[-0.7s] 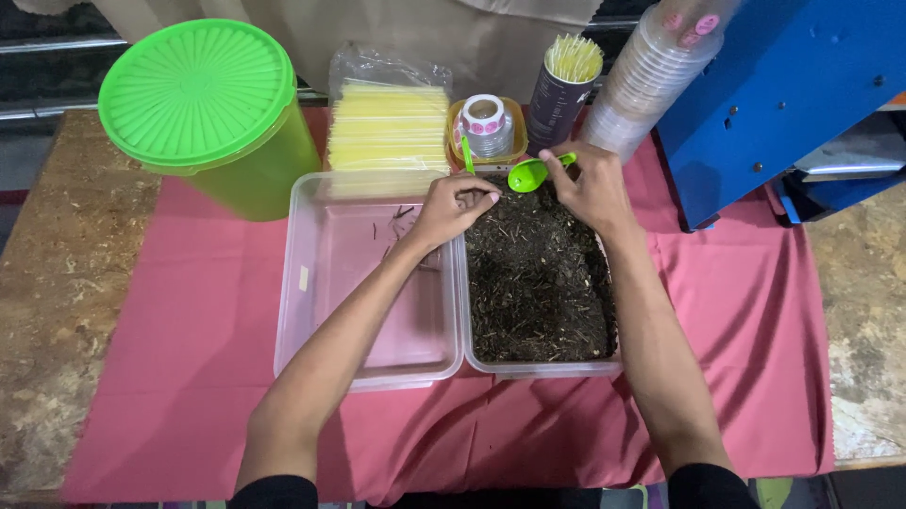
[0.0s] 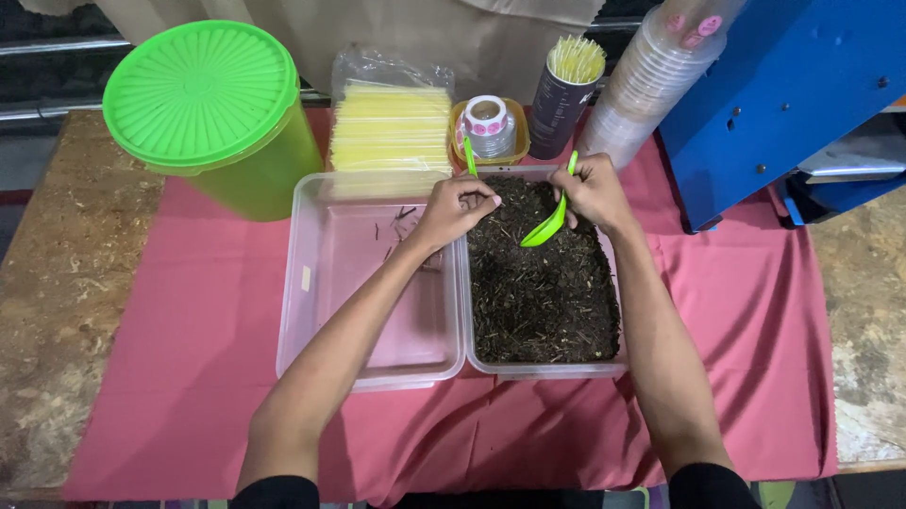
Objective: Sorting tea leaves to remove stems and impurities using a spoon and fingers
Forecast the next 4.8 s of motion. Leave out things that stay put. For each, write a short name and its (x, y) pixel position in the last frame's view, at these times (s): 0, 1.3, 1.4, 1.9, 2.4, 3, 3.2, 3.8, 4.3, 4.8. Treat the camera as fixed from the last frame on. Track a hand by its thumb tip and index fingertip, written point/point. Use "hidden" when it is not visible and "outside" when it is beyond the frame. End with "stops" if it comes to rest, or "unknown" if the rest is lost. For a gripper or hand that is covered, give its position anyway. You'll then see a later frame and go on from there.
green plastic spoon: (553, 219) (536, 193) (537, 193) (533, 189) (527, 192) (522, 195) (525, 191) (528, 189) (535, 179) (530, 179)
small tea stem: hidden (505, 207) (505, 207) (502, 206) (500, 202) (498, 201) (497, 200) (498, 196) stops
right hand: (554, 181)/(557, 201) (546, 162)/(545, 182) (545, 162)/(544, 183) (542, 159)/(542, 183) (535, 164)/(538, 187) (530, 170)/(534, 192) (536, 162)/(537, 187) (538, 159)/(538, 185) (538, 170)/(536, 174) (537, 169)/(536, 171)

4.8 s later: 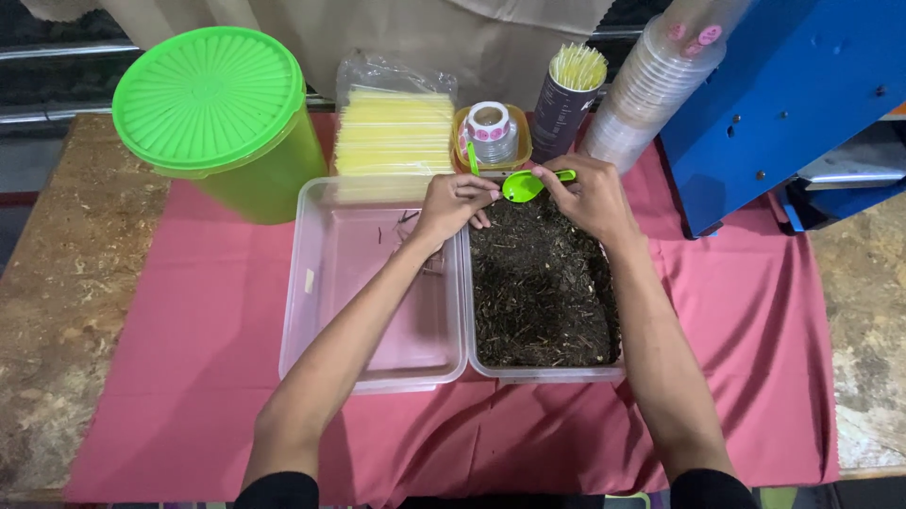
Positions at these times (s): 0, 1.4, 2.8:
green plastic spoon: (532, 184) (523, 188) (542, 240)
left hand: (497, 196)/(498, 185) (429, 228)/(435, 217) (471, 222)/(450, 221)
right hand: (538, 174)/(538, 175) (530, 175)/(531, 180) (536, 203)/(557, 232)

